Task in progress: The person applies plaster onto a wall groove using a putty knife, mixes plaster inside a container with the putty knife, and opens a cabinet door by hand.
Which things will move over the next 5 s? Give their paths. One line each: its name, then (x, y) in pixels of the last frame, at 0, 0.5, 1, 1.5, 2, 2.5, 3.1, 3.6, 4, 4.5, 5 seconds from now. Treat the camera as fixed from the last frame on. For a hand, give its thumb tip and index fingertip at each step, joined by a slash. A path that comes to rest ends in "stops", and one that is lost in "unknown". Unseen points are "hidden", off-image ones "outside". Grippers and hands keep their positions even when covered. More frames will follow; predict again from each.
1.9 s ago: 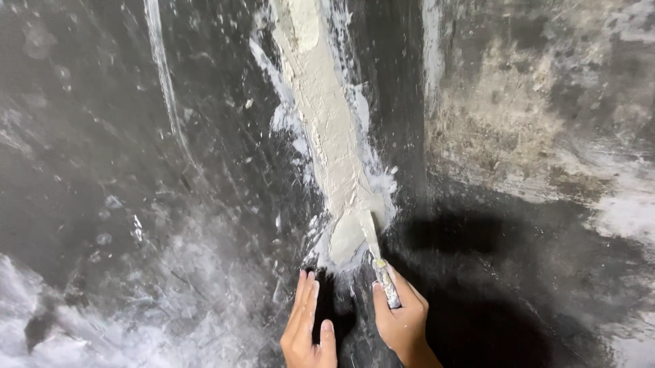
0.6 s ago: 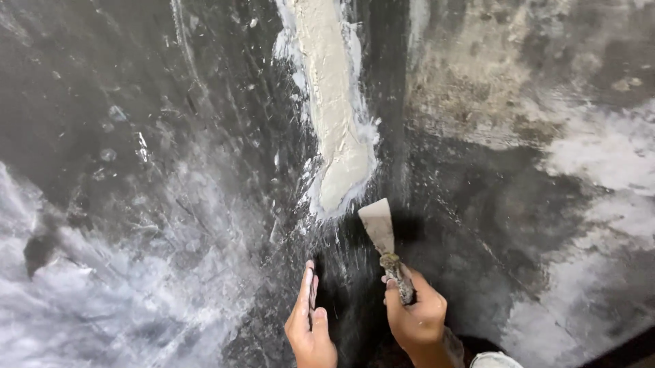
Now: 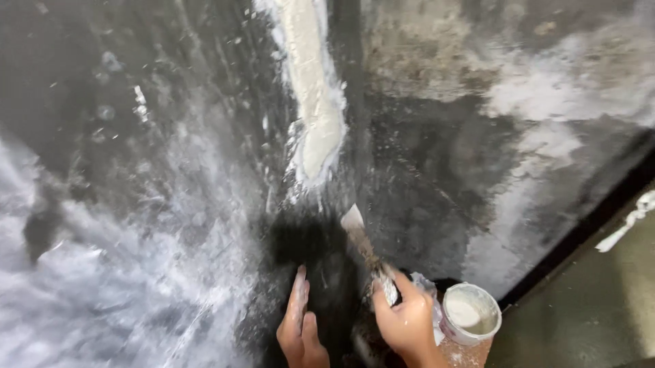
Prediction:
putty knife: (370, 258) (422, 289) (490, 297) (509, 307) (493, 313) (490, 309) (470, 303) (465, 300) (464, 307) (463, 303) (469, 295)
white plaster bucket: (470, 314) (470, 314) (470, 314) (470, 314) (470, 314) (470, 314) (478, 289) (476, 288) stops
left hand: (304, 305)/(299, 275) (355, 320)/(355, 289) (417, 305)/(419, 289) (445, 309)/(444, 293) (442, 308)/(441, 302) (452, 295)/(452, 290) (454, 278)/(456, 273) (458, 281)/(454, 276) (453, 276)/(454, 278) stops
right hand: (377, 284)/(384, 266) (426, 316)/(433, 299) (495, 316)/(505, 309) (514, 326)/(513, 327) (498, 328)/(499, 325) (489, 316)/(492, 314) (471, 305)/(472, 306) (471, 306)/(468, 306) (475, 317)/(473, 314) (463, 310)/(471, 312) (475, 306)/(475, 311)

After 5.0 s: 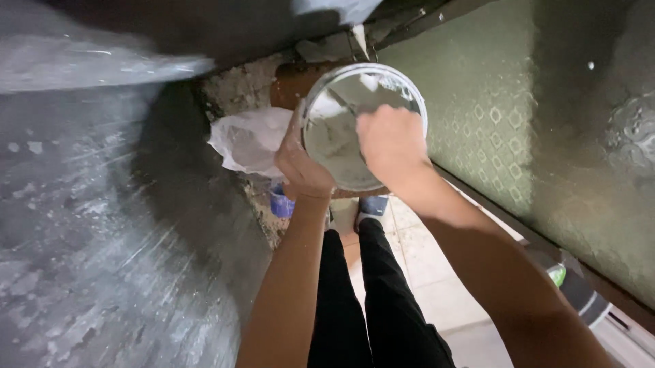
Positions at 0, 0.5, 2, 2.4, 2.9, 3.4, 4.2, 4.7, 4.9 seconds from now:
putty knife: (350, 108) (348, 123) (351, 167) (341, 150) (363, 130) (361, 135) (367, 137) (349, 133) (363, 106)
right hand: (372, 132)/(374, 137) (359, 134)/(361, 133) (342, 147)/(338, 154) (354, 131)/(341, 137) (382, 137)/(360, 140) (367, 146)/(383, 147) (378, 157)/(390, 154) (370, 134)/(376, 138) (381, 120)/(386, 125)

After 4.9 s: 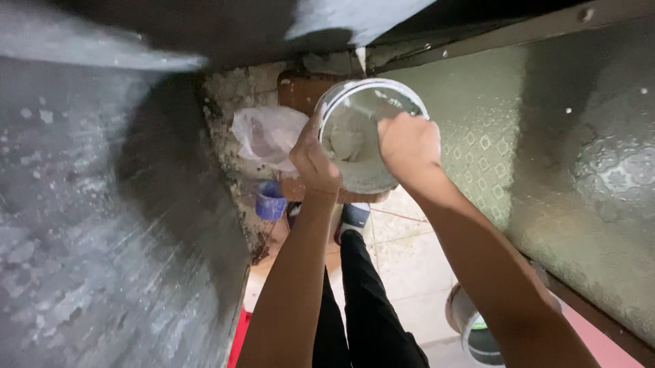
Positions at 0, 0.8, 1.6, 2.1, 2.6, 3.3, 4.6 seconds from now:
putty knife: (372, 116) (336, 149) (364, 143) (362, 144) (356, 147) (345, 155) (346, 144)
white plaster bucket: (372, 135) (372, 132) (373, 130) (378, 128) (380, 131) (382, 129) (389, 127)
left hand: (312, 136)/(322, 107) (311, 131)/(322, 103) (311, 130)/(324, 104) (314, 130)/(329, 101) (316, 128)/(326, 104) (313, 131)/(328, 103) (337, 116)/(336, 96)
right hand: (388, 130)/(391, 135) (362, 152)/(361, 151) (379, 148)/(380, 147) (368, 155)/(383, 152) (373, 150)/(378, 146) (369, 165)/(363, 157) (356, 144)/(360, 132)

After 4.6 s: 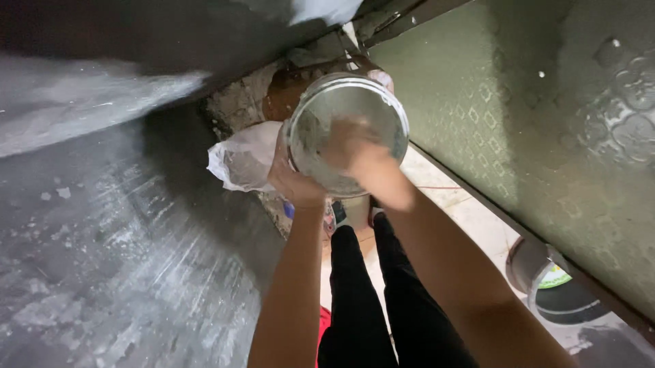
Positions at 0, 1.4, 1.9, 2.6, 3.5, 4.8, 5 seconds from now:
putty knife: (323, 151) (343, 147) (340, 140) (340, 144) (402, 198) (399, 194) (403, 208)
left hand: (290, 136)/(290, 112) (274, 155)/(282, 124) (277, 156)/(288, 125) (280, 154)/(289, 120) (298, 238)/(289, 197) (307, 254)/(304, 217) (303, 276)/(300, 229)
right hand: (333, 149)/(336, 135) (344, 149)/(365, 145) (337, 147)/(353, 149) (343, 154)/(356, 150) (416, 220)/(406, 204) (416, 210)/(402, 210) (417, 224)/(404, 225)

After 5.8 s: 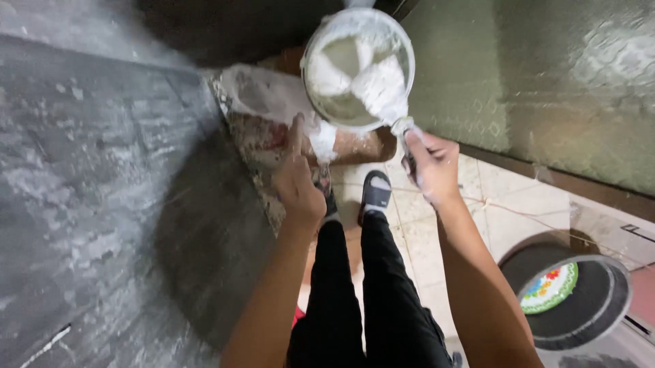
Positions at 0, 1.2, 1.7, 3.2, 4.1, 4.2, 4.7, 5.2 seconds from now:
putty knife: (398, 121) (394, 118) (375, 120) hidden hidden hidden hidden hidden
left hand: (296, 155)/(295, 119) (305, 131)/(313, 92) (293, 141)/(298, 102) unknown
right hand: (410, 133)/(397, 139) (402, 133)/(391, 154) (381, 134)/(376, 145) unknown

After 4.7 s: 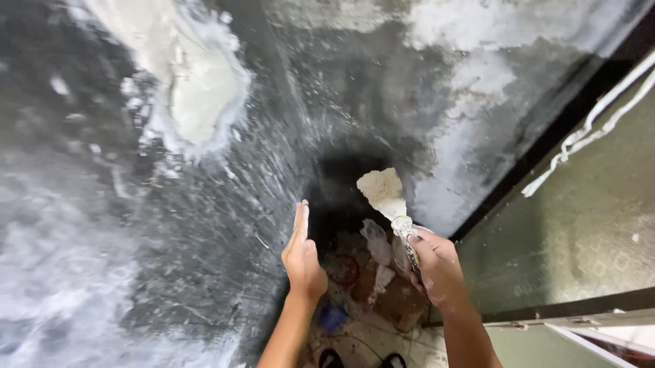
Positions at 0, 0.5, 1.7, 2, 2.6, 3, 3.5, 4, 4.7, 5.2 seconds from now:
putty knife: (398, 219) (323, 224) (243, 123) (230, 99) (201, 71) outside outside outside outside outside
left hand: (306, 239)/(303, 206) (216, 260)/(220, 220) (152, 200)/(132, 157) (138, 169)/(107, 123) (85, 130)/(39, 75) (21, 76)/outside outside outside outside outside
right hand: (413, 237)/(399, 244) (335, 242)/(322, 249) (265, 143)/(247, 145) (258, 115)/(236, 119) (231, 91)/(212, 101) (156, 17)/(142, 16) outside outside outside outside

